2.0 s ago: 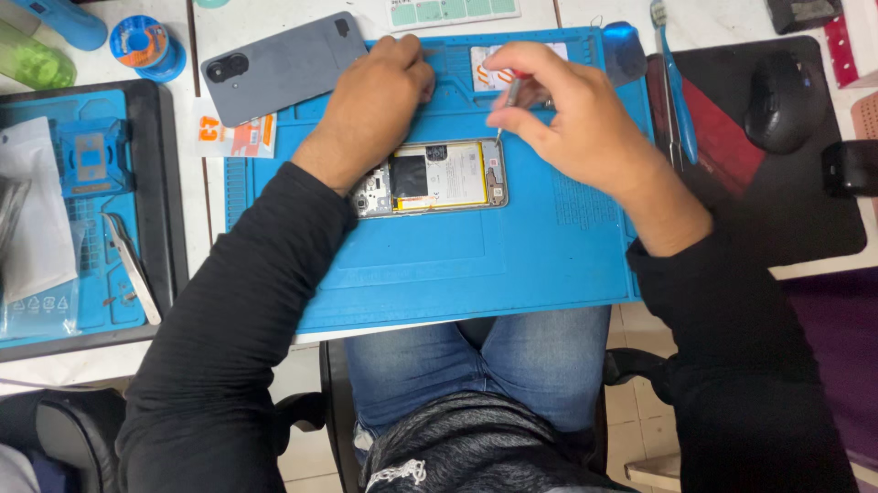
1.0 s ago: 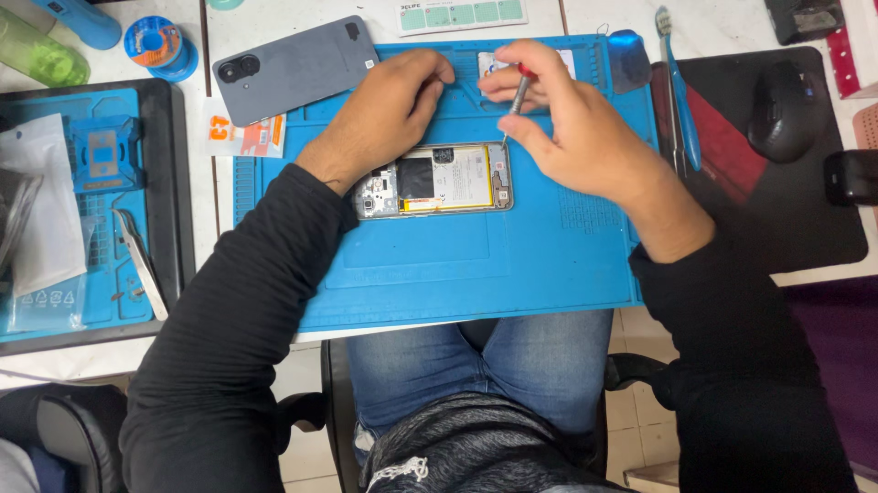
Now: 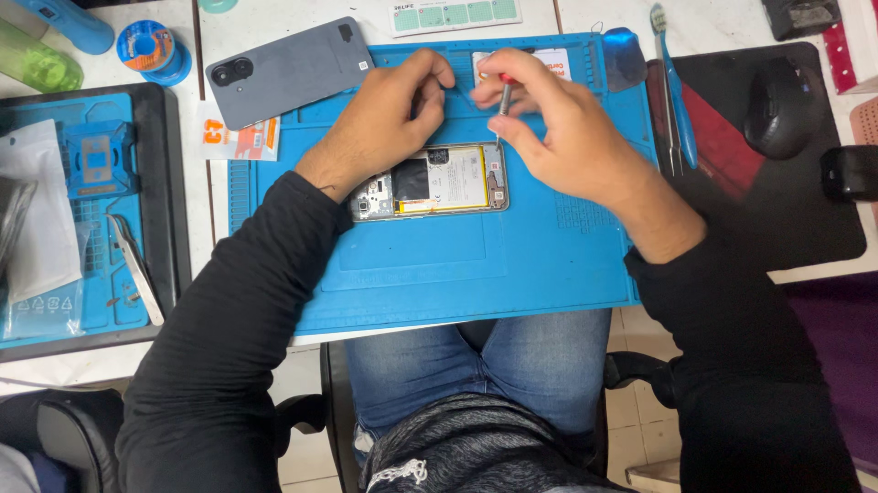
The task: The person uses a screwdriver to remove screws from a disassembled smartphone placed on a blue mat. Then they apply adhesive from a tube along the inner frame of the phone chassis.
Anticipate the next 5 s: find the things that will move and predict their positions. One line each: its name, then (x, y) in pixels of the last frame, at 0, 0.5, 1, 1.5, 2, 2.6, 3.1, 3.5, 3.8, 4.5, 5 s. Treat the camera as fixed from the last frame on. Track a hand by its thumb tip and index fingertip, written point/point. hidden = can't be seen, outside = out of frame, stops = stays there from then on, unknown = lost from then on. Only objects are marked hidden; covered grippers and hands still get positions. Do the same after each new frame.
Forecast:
silver screwdriver with red cap: (505, 103) (510, 98) (513, 94) (545, 61) (546, 60) (535, 74) (520, 103) (512, 116) (511, 117) (509, 126) (511, 125)
left hand: (439, 103)/(446, 85) (452, 121)/(461, 103) (466, 144)/(474, 118) (474, 126)/(475, 100) (476, 127)/(473, 98) (486, 137)/(484, 108) (496, 161)/(503, 124) (487, 158)/(498, 122) (490, 158)/(501, 125) (446, 103)/(461, 86) (413, 86)/(419, 77)
right hand: (492, 125)/(490, 78) (493, 115)/(504, 52) (502, 118)/(510, 38) (531, 77)/outside (529, 77)/outside (520, 88)/(560, 8) (512, 129)/(513, 51) (506, 140)/(499, 72) (505, 139)/(497, 75) (509, 129)/(489, 92) (500, 138)/(495, 92)

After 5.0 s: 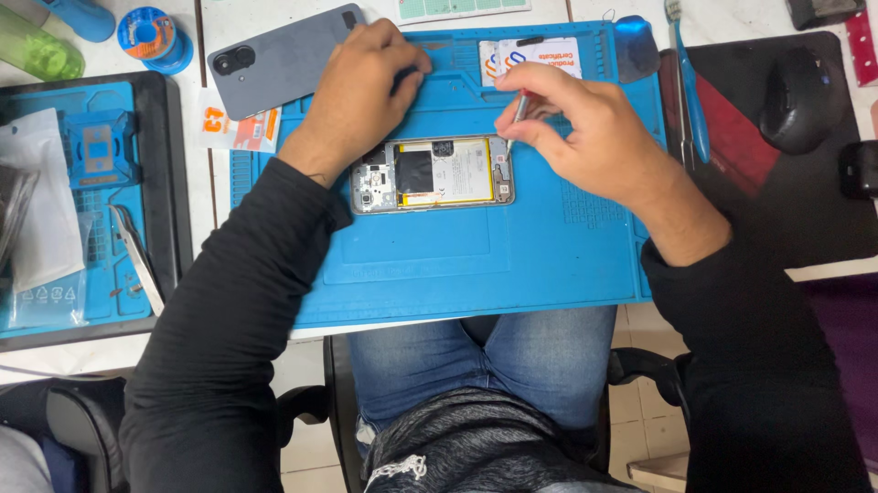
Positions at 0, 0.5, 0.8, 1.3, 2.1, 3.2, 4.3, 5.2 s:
silver screwdriver with red cap: (519, 116) (517, 118) (514, 116) (514, 115) (518, 108) (569, 71) (527, 129) (526, 148)
left hand: (418, 77)/(425, 67) (443, 91)/(451, 81) (446, 89)/(444, 82) (446, 81)/(442, 76) (453, 107)/(452, 85) (497, 140)/(495, 106) (490, 170)/(509, 144) (422, 78)/(442, 60)
right hand: (507, 131)/(502, 83) (501, 134)/(496, 90) (504, 136)/(490, 91) (509, 127)/(497, 90) (504, 119)/(502, 69) (546, 86)/outside (515, 146)/(516, 76) (521, 143)/(519, 115)

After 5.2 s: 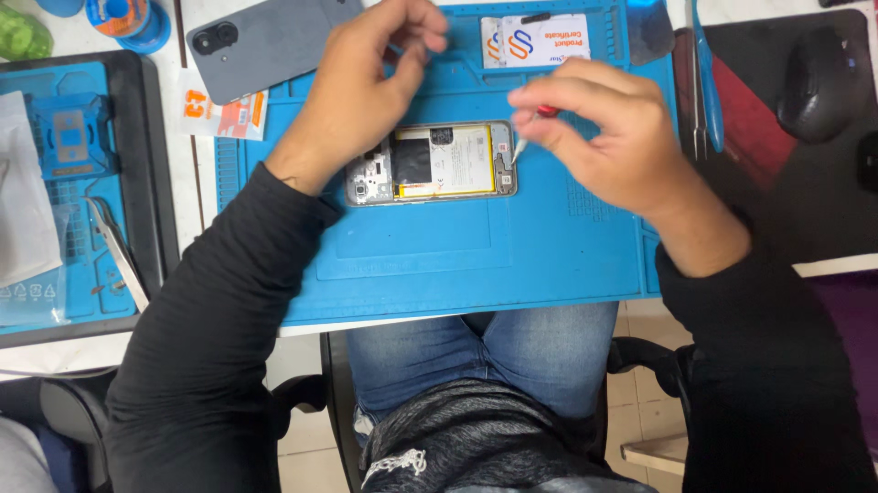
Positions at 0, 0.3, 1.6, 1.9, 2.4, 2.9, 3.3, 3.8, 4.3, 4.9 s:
silver screwdriver with red cap: (530, 134) (524, 129) (531, 117) (523, 120) (525, 117) (528, 114) (527, 118) (544, 77) (514, 94) (592, 78)
opened smartphone chassis with exposed battery: (431, 163) (431, 163) (431, 163) (431, 163) (431, 163) (431, 163) (431, 163) (431, 163) (420, 147) (420, 150)
left hand: (419, 58)/(440, 38) (447, 76)/(454, 63) (448, 61)/(446, 56) (446, 60)/(449, 47) (448, 54)/(444, 42) (440, 50)/(441, 36) (433, 31)/(429, 22) (407, 40)/(401, 21) (464, 121)/(465, 105) (484, 127)/(485, 108)
right hand: (524, 129)/(522, 100) (530, 123)/(512, 88) (517, 141)/(524, 74) (516, 137)/(512, 78) (508, 136)/(514, 74) (509, 132)/(516, 73) (502, 132)/(513, 83) (534, 125)/(512, 99) (494, 188)/(490, 80) (567, 87)/outside

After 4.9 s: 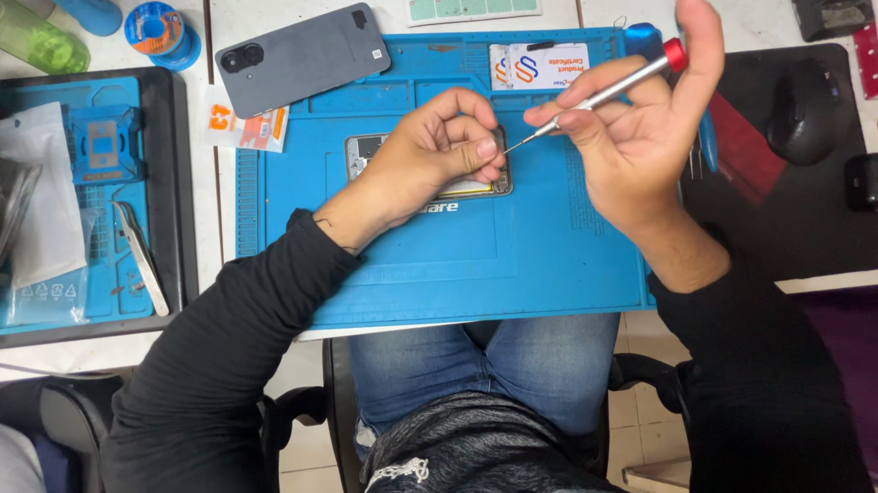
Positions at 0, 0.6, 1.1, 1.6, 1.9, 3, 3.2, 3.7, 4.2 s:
silver screwdriver with red cap: (593, 101) (585, 107) (583, 107) (556, 122) (538, 140) (528, 159) (532, 149) stops
left hand: (490, 145)/(491, 127) (493, 147)/(491, 132) (498, 152)/(488, 119) (502, 177)/(503, 129) (496, 184)/(513, 147) (442, 102)/(448, 87) (442, 98)/(438, 96) (441, 82)/(435, 83) (444, 94)/(433, 84)
right hand: (569, 109)/(689, 16) (555, 116)/(641, 46) (553, 116)/(638, 48) (528, 136)/(576, 65) (515, 159)/(534, 89) (532, 167)/(514, 141) (525, 156)/(528, 113) (507, 164)/(519, 110) (518, 169)/(517, 123)

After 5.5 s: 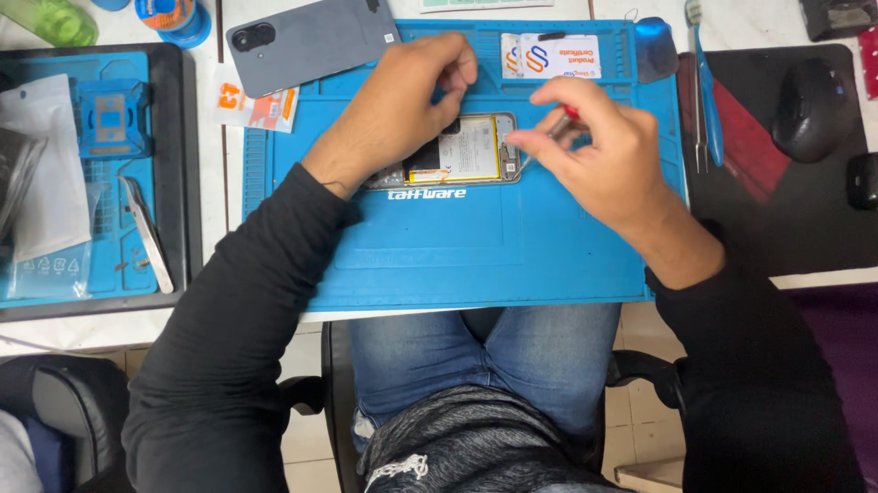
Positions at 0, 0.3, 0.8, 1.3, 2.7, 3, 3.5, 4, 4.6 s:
silver screwdriver with red cap: (547, 137) (542, 138) (580, 99) (580, 103) (535, 137) (529, 143) (524, 141) (516, 156) (527, 144)
left hand: (460, 95)/(463, 76) (469, 118)/(475, 93) (501, 156)/(497, 123) (509, 164)/(506, 127) (495, 165)/(510, 143) (491, 163)/(505, 132) (478, 180)/(495, 119) (477, 192)/(491, 121) (479, 192)/(489, 118)
right hand: (515, 135)/(540, 94) (532, 152)/(517, 102) (547, 106)/(601, 37) (554, 113)/(613, 54) (514, 155)/(530, 98) (509, 163)/(512, 109) (515, 162)/(509, 115) (511, 175)/(491, 138) (501, 157)/(520, 104)

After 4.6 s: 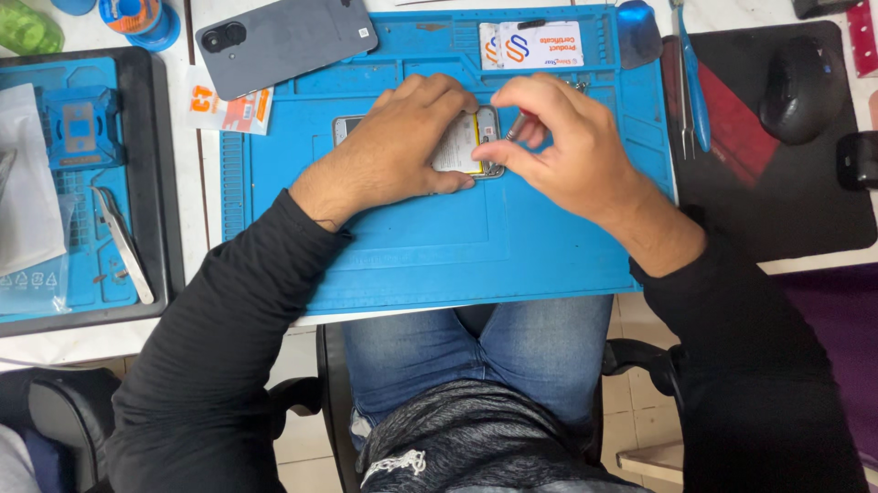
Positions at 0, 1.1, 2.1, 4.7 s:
silver screwdriver with red cap: (512, 136) (503, 138) (522, 124) (636, 105)
opened smartphone chassis with exposed battery: (418, 147) (420, 147) (449, 136) (456, 150)
left hand: (466, 186)/(473, 110) (467, 186)/(472, 107) (497, 175)/(508, 93) (416, 173)/(409, 94)
right hand: (486, 150)/(502, 95) (486, 147)/(485, 101) (550, 109)/(543, 91) outside

